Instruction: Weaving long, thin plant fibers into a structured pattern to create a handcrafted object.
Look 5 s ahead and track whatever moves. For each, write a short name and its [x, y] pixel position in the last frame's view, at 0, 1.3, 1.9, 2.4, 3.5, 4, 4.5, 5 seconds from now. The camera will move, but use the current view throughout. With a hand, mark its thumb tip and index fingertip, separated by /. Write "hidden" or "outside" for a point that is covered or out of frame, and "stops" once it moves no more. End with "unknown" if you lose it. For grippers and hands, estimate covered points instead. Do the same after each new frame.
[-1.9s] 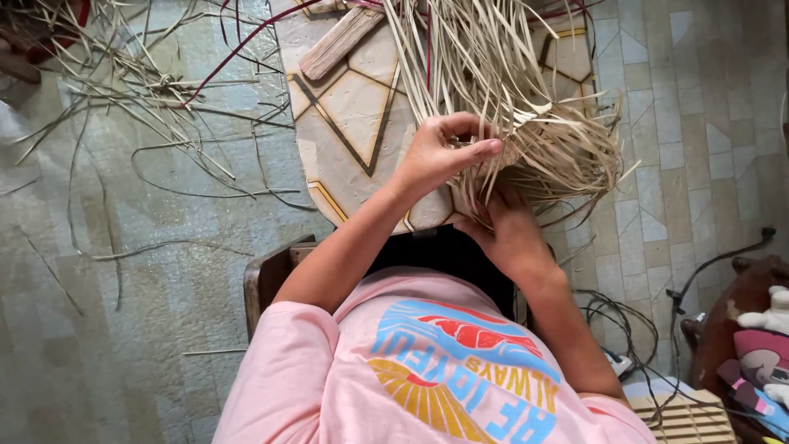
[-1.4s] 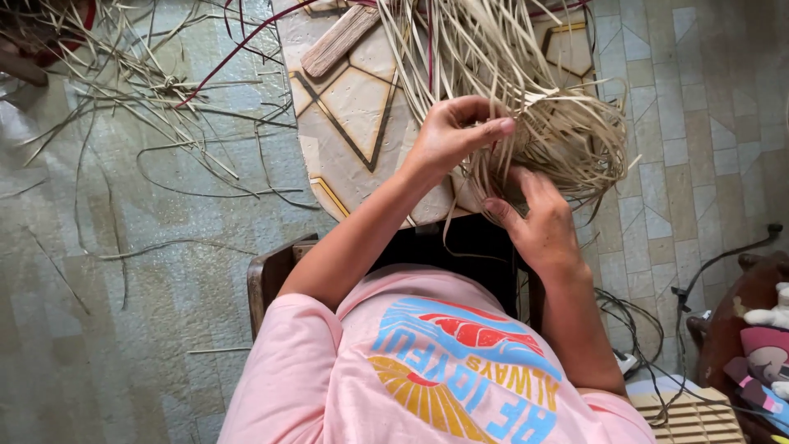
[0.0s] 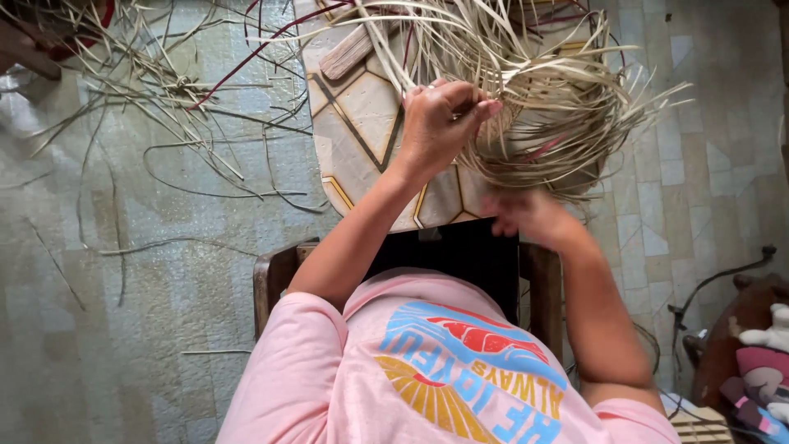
partly woven bundle of beige and red plant fibers: [524, 96] [513, 105] [519, 113] [527, 115] [525, 105] [525, 105] [506, 91] [501, 92]
left hand: [499, 109]/[484, 111] [474, 116]/[481, 125] [471, 132]/[479, 130] [484, 142]/[489, 138] [345, 274]/[350, 258] [461, 131]/[480, 119] [476, 114]/[481, 106] [475, 106]/[482, 101]
right hand: [494, 205]/[484, 208] [537, 170]/[528, 152] [534, 189]/[541, 171] [563, 162]/[560, 153] [495, 292]/[491, 287] [547, 208]/[548, 203] [537, 107]/[526, 103] [525, 108]/[504, 112]

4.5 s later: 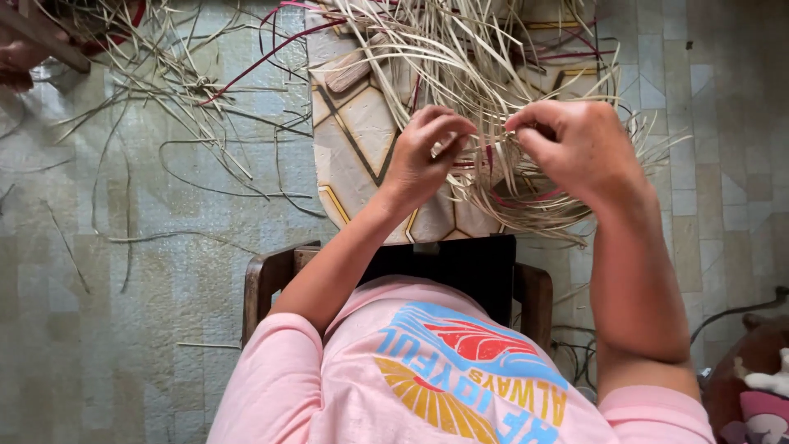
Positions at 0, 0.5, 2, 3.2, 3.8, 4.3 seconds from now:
partly woven bundle of beige and red plant fibers: [505, 113] [502, 114] [510, 107] [501, 118] [504, 121] [509, 135]
left hand: [468, 137]/[473, 130] [469, 129]/[474, 124] [471, 141]/[482, 114] [446, 131]/[453, 121] [469, 147]/[468, 146] [472, 164]/[480, 164]
right hand: [526, 134]/[516, 130] [516, 134]/[496, 137] [494, 133]/[493, 121] [488, 139]/[483, 136] [494, 145]/[470, 93] [503, 160]/[483, 118]

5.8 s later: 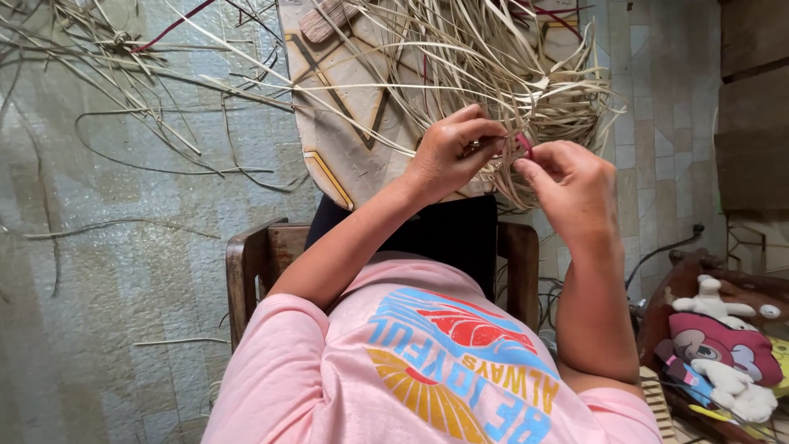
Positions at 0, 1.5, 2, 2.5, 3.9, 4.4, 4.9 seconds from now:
partly woven bundle of beige and red plant fibers: [528, 109] [510, 106] [510, 107] [514, 108] stops
right hand: [520, 164]/[527, 158] [499, 130]/[496, 127] [528, 117]/[531, 104] [509, 123]/[510, 128] [506, 140]/[512, 129] [509, 138]/[515, 129] [515, 138]/[516, 127]

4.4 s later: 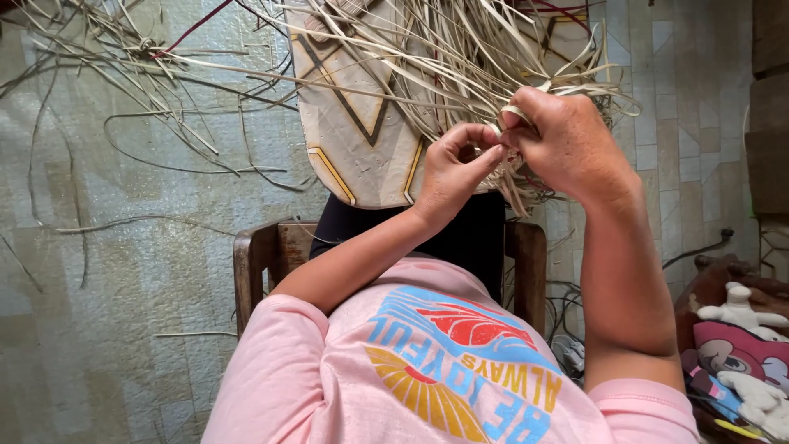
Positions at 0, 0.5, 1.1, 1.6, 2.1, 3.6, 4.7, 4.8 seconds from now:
right hand: [507, 134]/[512, 125] [512, 133]/[512, 123] [521, 146]/[528, 152] [519, 153]/[523, 150] [518, 158]/[521, 154] [520, 170]/[528, 197] [520, 117]/[539, 129] [504, 131]/[514, 127]

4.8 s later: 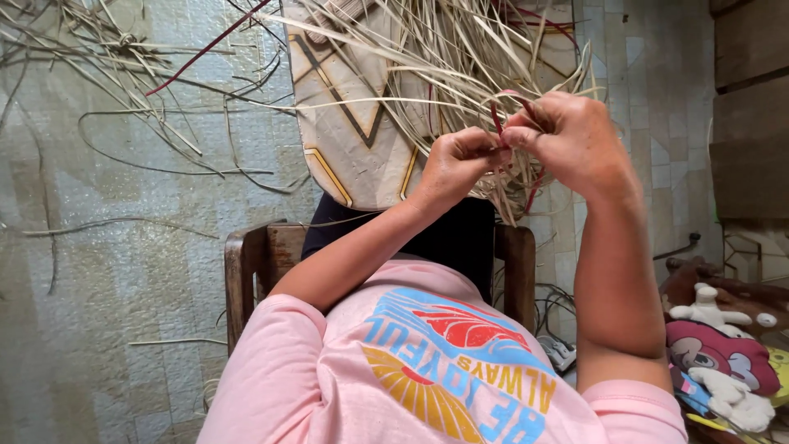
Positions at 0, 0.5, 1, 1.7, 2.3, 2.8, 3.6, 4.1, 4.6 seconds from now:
partly woven bundle of beige and red plant fibers: [512, 111] [516, 114] [523, 116] [516, 117] [517, 117] [522, 117] [524, 118] [532, 111] [540, 115]
left hand: [508, 156]/[501, 156] [510, 160]/[506, 154] [517, 148]/[518, 141] [510, 160]/[506, 158] [513, 161]/[509, 156] [504, 136]/[503, 139] [510, 150]/[506, 146] [513, 128]/[512, 120] [516, 132]/[512, 121]
right hand: [503, 136]/[513, 133] [524, 150]/[518, 149] [542, 148]/[540, 146] [504, 136]/[502, 128] [526, 131]/[516, 131] [520, 158]/[518, 155] [517, 135]/[522, 130] [499, 210]/[487, 203] [523, 188]/[527, 162]

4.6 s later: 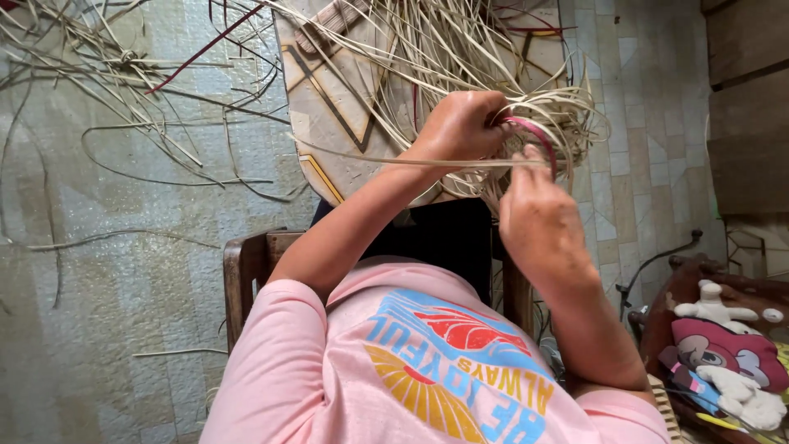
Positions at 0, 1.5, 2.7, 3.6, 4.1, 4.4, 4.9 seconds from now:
partly woven bundle of beige and red plant fibers: [528, 113] [506, 113] [508, 113] [504, 110] [506, 101] stops
left hand: [505, 131]/[501, 120] [434, 29]/[403, 78] [499, 137]/[500, 128] [489, 140]/[479, 133] [528, 93]/[532, 87] [522, 121]/[516, 118] [359, 35]/[377, 45]
right hand: [513, 185]/[517, 160] [479, 200]/[489, 187] [521, 110]/[512, 107] [393, 161]/[385, 153] [532, 123]/[537, 111] [519, 117]/[529, 118] [524, 120]/[522, 126]

